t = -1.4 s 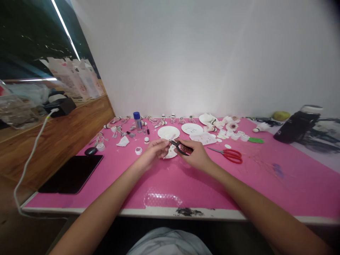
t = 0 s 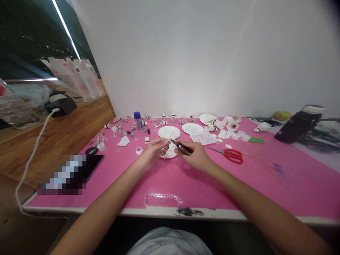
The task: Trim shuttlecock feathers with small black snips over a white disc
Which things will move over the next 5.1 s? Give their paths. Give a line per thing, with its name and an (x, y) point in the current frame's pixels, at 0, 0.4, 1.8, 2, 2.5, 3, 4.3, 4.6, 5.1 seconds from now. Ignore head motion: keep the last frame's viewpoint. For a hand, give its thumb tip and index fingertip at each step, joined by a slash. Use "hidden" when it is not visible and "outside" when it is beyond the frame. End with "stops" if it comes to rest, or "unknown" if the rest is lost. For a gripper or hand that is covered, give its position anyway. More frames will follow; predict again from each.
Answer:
thin white feather shaft: (171, 139) (171, 138) (171, 140) (170, 141) (170, 138) (166, 149) (166, 151) (166, 151) (171, 141)

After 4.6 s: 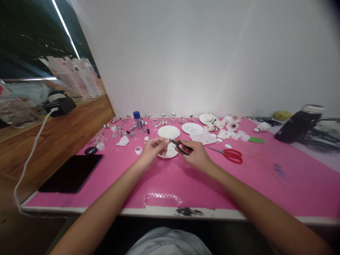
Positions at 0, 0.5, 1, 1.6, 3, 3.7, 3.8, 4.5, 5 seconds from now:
thin white feather shaft: (166, 151) (170, 141) (171, 141) (171, 135) stops
right hand: (176, 149)/(173, 141) (174, 149)/(172, 142) (175, 149)/(173, 142) (173, 150)/(170, 144) (171, 152)/(168, 148) (172, 149)/(175, 160) (172, 149)/(174, 159) (171, 150)/(167, 148) (170, 150)/(169, 155)

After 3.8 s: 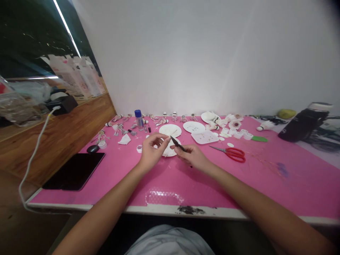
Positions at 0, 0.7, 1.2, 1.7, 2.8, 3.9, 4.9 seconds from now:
right hand: (174, 148)/(176, 158) (173, 149)/(169, 147) (172, 149)/(170, 153) (172, 150)/(169, 150) (174, 149)/(171, 144) stops

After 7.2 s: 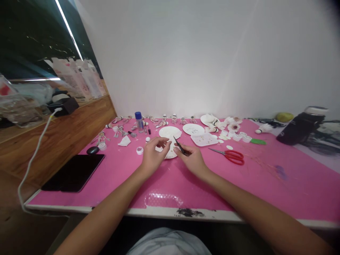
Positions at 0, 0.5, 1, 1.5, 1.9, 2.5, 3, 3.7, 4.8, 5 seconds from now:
small black snips: (180, 146) (183, 143) (183, 144) (183, 144) (181, 144) (181, 144) (182, 144) (176, 150) (187, 144) (188, 144)
thin white feather shaft: (172, 141) (170, 140) (169, 140) (168, 141) (166, 142) (164, 143) (166, 142) (162, 139) (175, 150) (176, 150)
left hand: (170, 143)/(169, 141) (168, 142)/(169, 140) (168, 141)/(169, 142) (165, 143)/(167, 143) (164, 143)/(165, 145) (165, 142)/(165, 145) (166, 142)/(167, 143) (161, 140)/(161, 141) (176, 147)/(177, 149) (175, 146)/(176, 149)
right hand: (174, 148)/(172, 144) (176, 145)/(175, 140) (176, 145)/(175, 140) (175, 146)/(174, 141) (175, 146)/(174, 142) (175, 146)/(174, 141) (176, 146)/(174, 146) (171, 153)/(180, 161) (177, 147)/(181, 145) (178, 146)/(182, 144)

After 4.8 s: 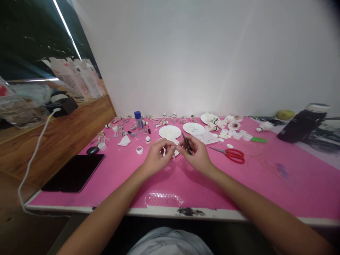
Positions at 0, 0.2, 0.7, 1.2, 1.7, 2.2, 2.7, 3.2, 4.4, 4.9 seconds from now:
thin white feather shaft: (175, 149) (176, 150) (177, 152) (179, 159) (175, 148) (175, 148) (176, 150) (176, 153) (174, 147) (176, 147)
right hand: (177, 146)/(181, 144) (178, 145)/(182, 143) (178, 147)/(183, 143) (178, 146)/(183, 143) (174, 150)/(180, 146) (174, 152)/(185, 149) (173, 154)/(185, 149) (173, 152)/(185, 150) (175, 148)/(181, 146) (176, 146)/(185, 143)

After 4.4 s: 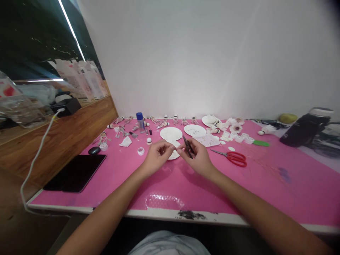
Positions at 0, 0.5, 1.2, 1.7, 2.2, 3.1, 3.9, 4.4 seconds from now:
thin white feather shaft: (176, 149) (177, 149) (179, 152) (178, 155) (178, 153) stops
left hand: (175, 146)/(174, 151) (178, 148)/(179, 151) (178, 152)/(179, 151) (179, 154)/(178, 153) (178, 150)/(177, 151) stops
right hand: (177, 150)/(182, 148) (178, 148)/(187, 145) (178, 151)/(185, 146) (178, 153)/(184, 145) (181, 149)/(184, 147) (180, 151)/(186, 148) stops

